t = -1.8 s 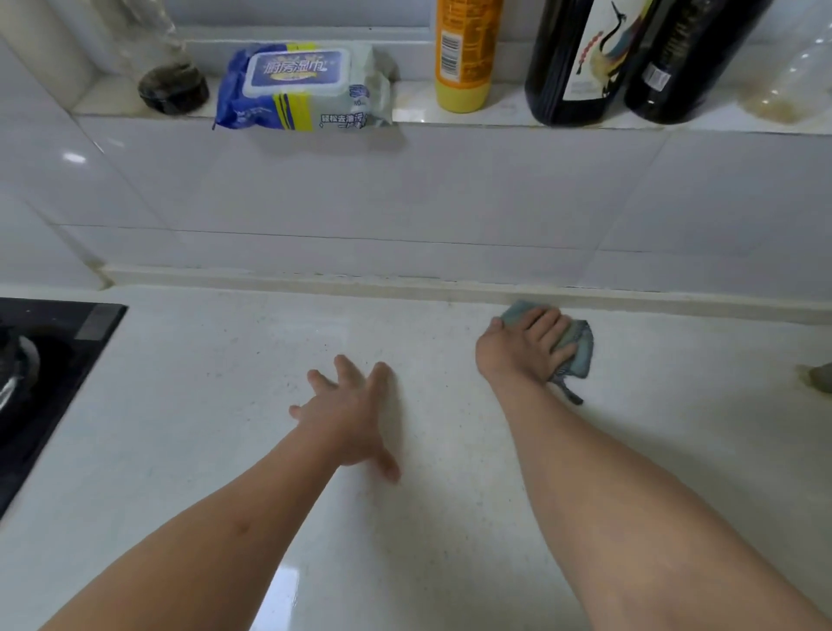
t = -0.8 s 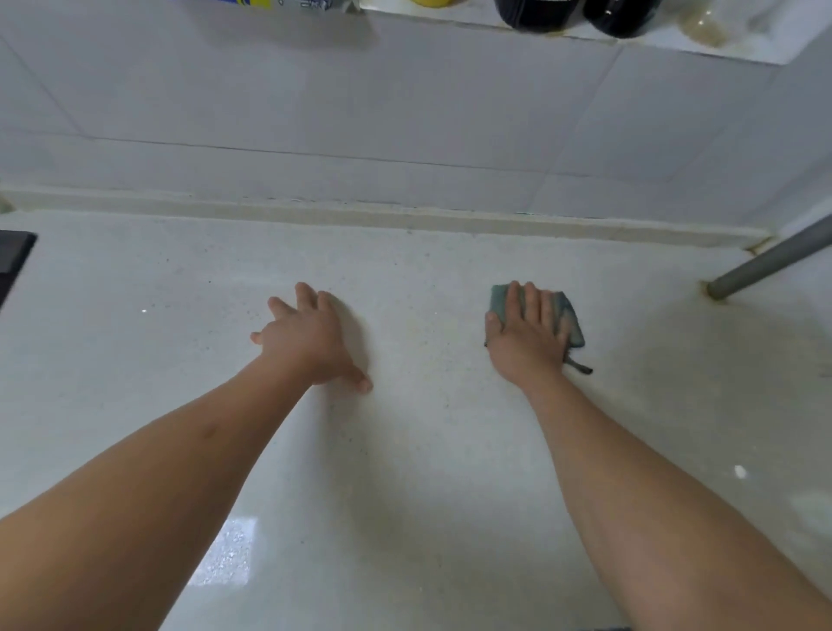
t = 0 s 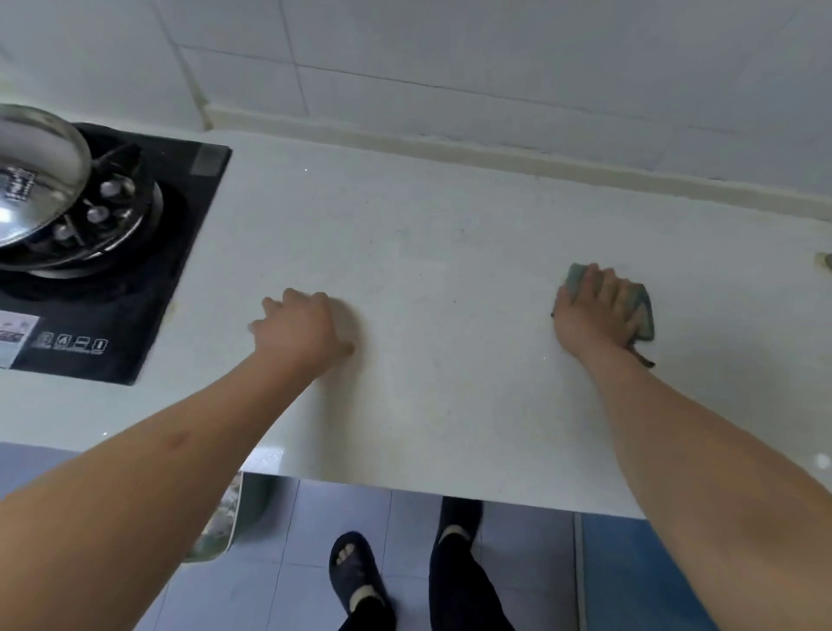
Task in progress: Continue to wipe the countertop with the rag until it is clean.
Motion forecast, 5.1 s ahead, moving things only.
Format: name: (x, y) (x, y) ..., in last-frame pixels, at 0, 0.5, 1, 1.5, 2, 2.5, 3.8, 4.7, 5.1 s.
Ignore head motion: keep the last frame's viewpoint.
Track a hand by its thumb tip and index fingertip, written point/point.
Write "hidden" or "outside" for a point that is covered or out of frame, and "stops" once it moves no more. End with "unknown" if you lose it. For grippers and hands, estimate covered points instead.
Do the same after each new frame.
gray-green rag: (616, 299) (328, 329) (492, 370) (200, 383) (406, 394) (603, 448) (746, 288) (720, 360) (571, 339)
left hand: (351, 348)/(320, 314) (247, 355)/(259, 365) (109, 442)/(135, 418) (89, 447)/(107, 432) (315, 401)/(306, 375) (489, 437)/(480, 377) (653, 390)/(606, 317) (604, 390)/(590, 292) (504, 387)/(523, 300)
right hand: (568, 289)/(595, 270) (269, 379)/(268, 327) (448, 371)/(471, 335) (128, 443)/(153, 376) (352, 430)/(359, 383) (546, 455)/(563, 411) (695, 284)/(710, 260) (661, 354)/(686, 326) (497, 366)/(508, 317)

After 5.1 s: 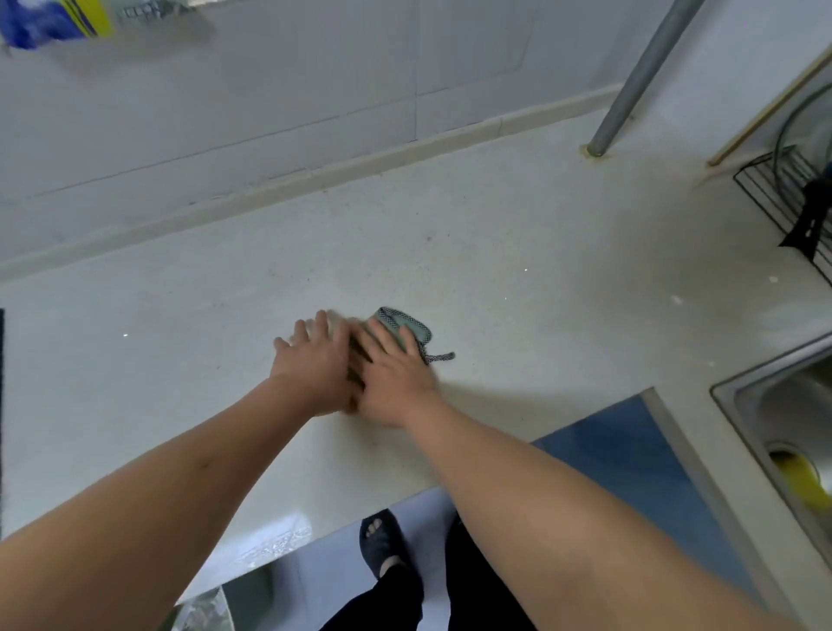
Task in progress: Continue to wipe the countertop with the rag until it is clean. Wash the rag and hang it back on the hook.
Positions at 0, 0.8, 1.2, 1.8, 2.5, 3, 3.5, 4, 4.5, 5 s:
gray-green rag: (400, 329) (706, 319) (770, 272) (676, 263) (716, 353) (770, 474) outside outside outside outside
left hand: (358, 404)/(340, 319) (612, 378)/(600, 304) (635, 361)/(651, 275) (637, 364)/(614, 268) (621, 364)/(627, 320) (696, 442)/(699, 398) outside/(826, 492) outside outside outside
right hand: (348, 387)/(339, 339) (658, 331)/(659, 298) (720, 278)/(730, 250) (641, 294)/(632, 261) (666, 368)/(674, 332) (735, 494)/(735, 457) outside outside outside outside

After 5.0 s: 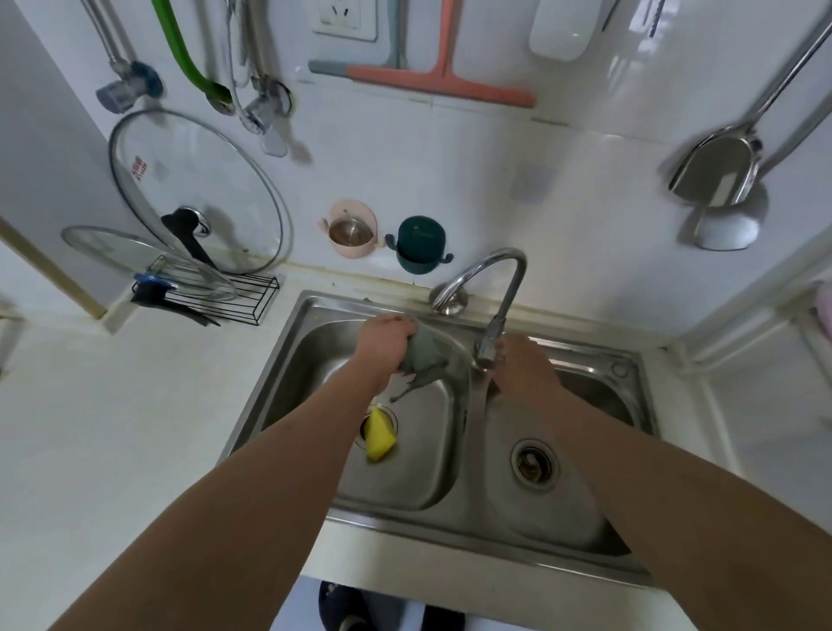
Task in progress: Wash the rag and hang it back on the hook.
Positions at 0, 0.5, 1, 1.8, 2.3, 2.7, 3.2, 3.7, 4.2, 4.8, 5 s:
gray-green rag: (422, 354) (397, 349) (422, 369) (419, 356) (430, 359) (406, 361) (403, 357) (408, 359) (403, 357) (445, 353) (441, 350)
left hand: (415, 327)/(418, 323) (390, 329)/(395, 328) (416, 344)/(422, 348) (405, 348)/(411, 346) (422, 332)/(428, 342) (395, 337)/(402, 346) (392, 336)/(397, 342) (394, 338)/(395, 353) (390, 355)/(387, 373) (421, 328)/(440, 339) (416, 327)/(451, 337)
right hand: (501, 370)/(494, 363) (501, 384)/(506, 376) (414, 374)/(417, 372) (409, 324)/(411, 336) (420, 316)/(422, 328) (417, 347)/(414, 344) (384, 350)/(397, 341) (433, 323)/(433, 335) (414, 307)/(420, 320) (445, 347)/(435, 340) (444, 339)/(428, 337)

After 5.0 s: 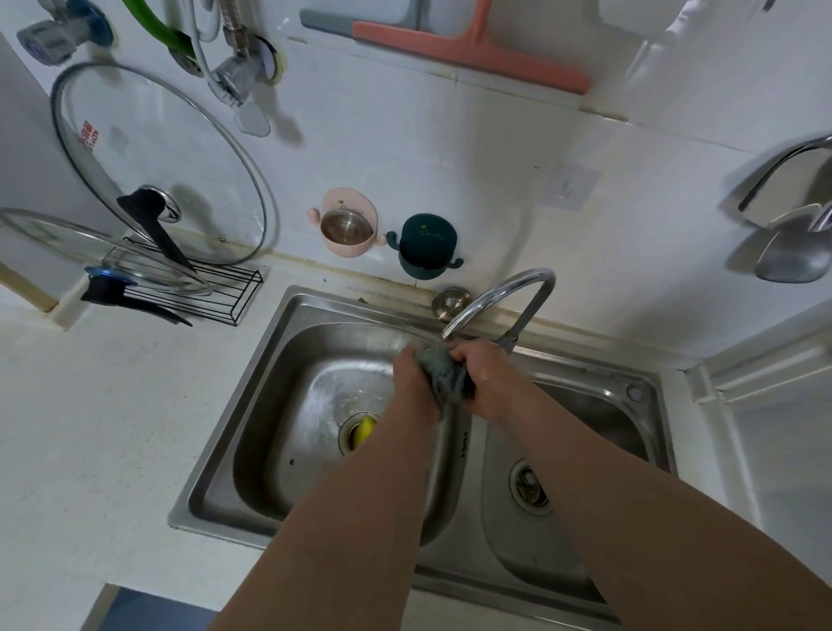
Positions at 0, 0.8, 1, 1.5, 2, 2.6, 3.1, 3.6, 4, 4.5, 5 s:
gray-green rag: (445, 372) (415, 375) (446, 374) (419, 380) (387, 387) (398, 393) (426, 396) (444, 392) (421, 395) (386, 374) (427, 362)
left hand: (417, 343)/(456, 355) (418, 358)/(424, 356) (437, 353)/(429, 355) (404, 343)/(419, 357) (366, 390)/(370, 395) (364, 392)/(363, 378) (433, 369)/(438, 374) (457, 361)/(445, 368) (408, 373)/(416, 366) (374, 385)/(376, 378) (411, 382)/(409, 370)
right hand: (449, 363)/(431, 358) (428, 360)/(422, 354) (441, 360)/(434, 363) (409, 364)/(399, 371) (412, 340)/(412, 343) (439, 347)/(433, 357) (436, 368)/(433, 352) (507, 400)/(509, 397) (432, 391)/(418, 374) (385, 354)/(385, 347) (437, 378)/(430, 362)

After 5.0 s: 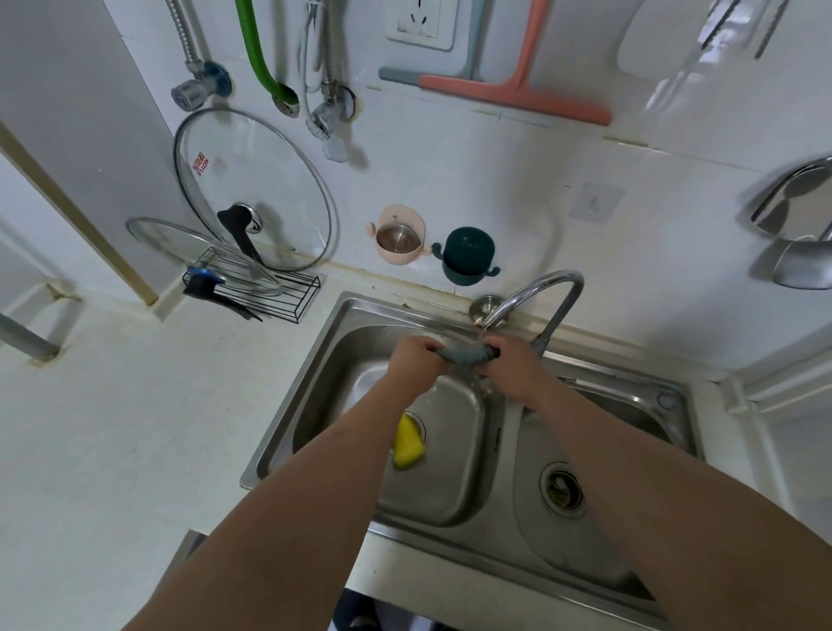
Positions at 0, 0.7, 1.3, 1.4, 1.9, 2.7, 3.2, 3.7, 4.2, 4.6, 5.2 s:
gray-green rag: (467, 354) (390, 354) (402, 361) (398, 354) (371, 319) (393, 332) (399, 321) (378, 316) (377, 327) hidden hidden
left hand: (452, 370)/(450, 360) (399, 374)/(389, 387) (392, 387)/(385, 388) (384, 363)/(380, 368) (369, 321)/(375, 330) (399, 362)/(388, 359) (397, 329)/(389, 314) (388, 306)/(375, 328) (385, 345)/(386, 342) (418, 343)/(384, 335) (374, 330)/(370, 324)
right hand: (475, 368)/(469, 355) (426, 367)/(410, 324) (407, 359)/(415, 361) (409, 360)/(416, 367) (393, 354)/(381, 294) (412, 336)/(426, 337) (395, 352)/(401, 332) (405, 334)/(380, 271) (393, 331)/(367, 308) (385, 322)/(397, 311) (397, 302)/(407, 304)

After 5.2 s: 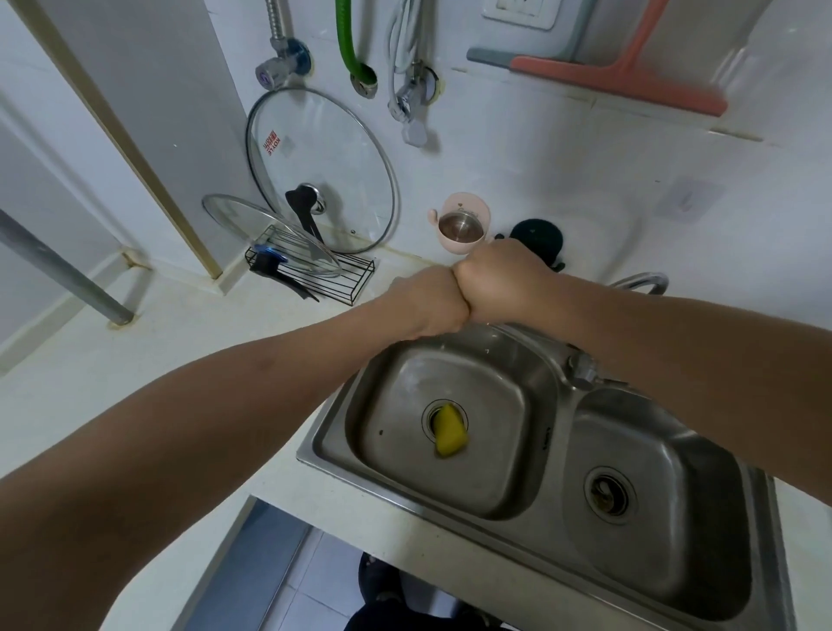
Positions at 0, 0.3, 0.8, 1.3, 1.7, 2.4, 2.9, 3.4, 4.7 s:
gray-green rag: hidden hidden hidden (464, 301) (462, 279) (492, 222) (578, 250) (582, 186) (608, 201)
left hand: (446, 321)/(445, 315) (452, 290)/(451, 286) (458, 297)/(454, 287) (460, 329)/(457, 293) (455, 302)/(468, 266) (454, 212)/(456, 246) (617, 195)/(582, 214) (623, 59)/(620, 148) (625, 86)/(646, 60)
right hand: (470, 294)/(482, 296) (480, 303)/(486, 310) (468, 324)/(473, 325) (463, 308)/(463, 313) (475, 290)/(494, 301) (528, 216)/(525, 197) (574, 147)/(589, 177) (602, 123)/(616, 121) (616, 19)/(627, 24)

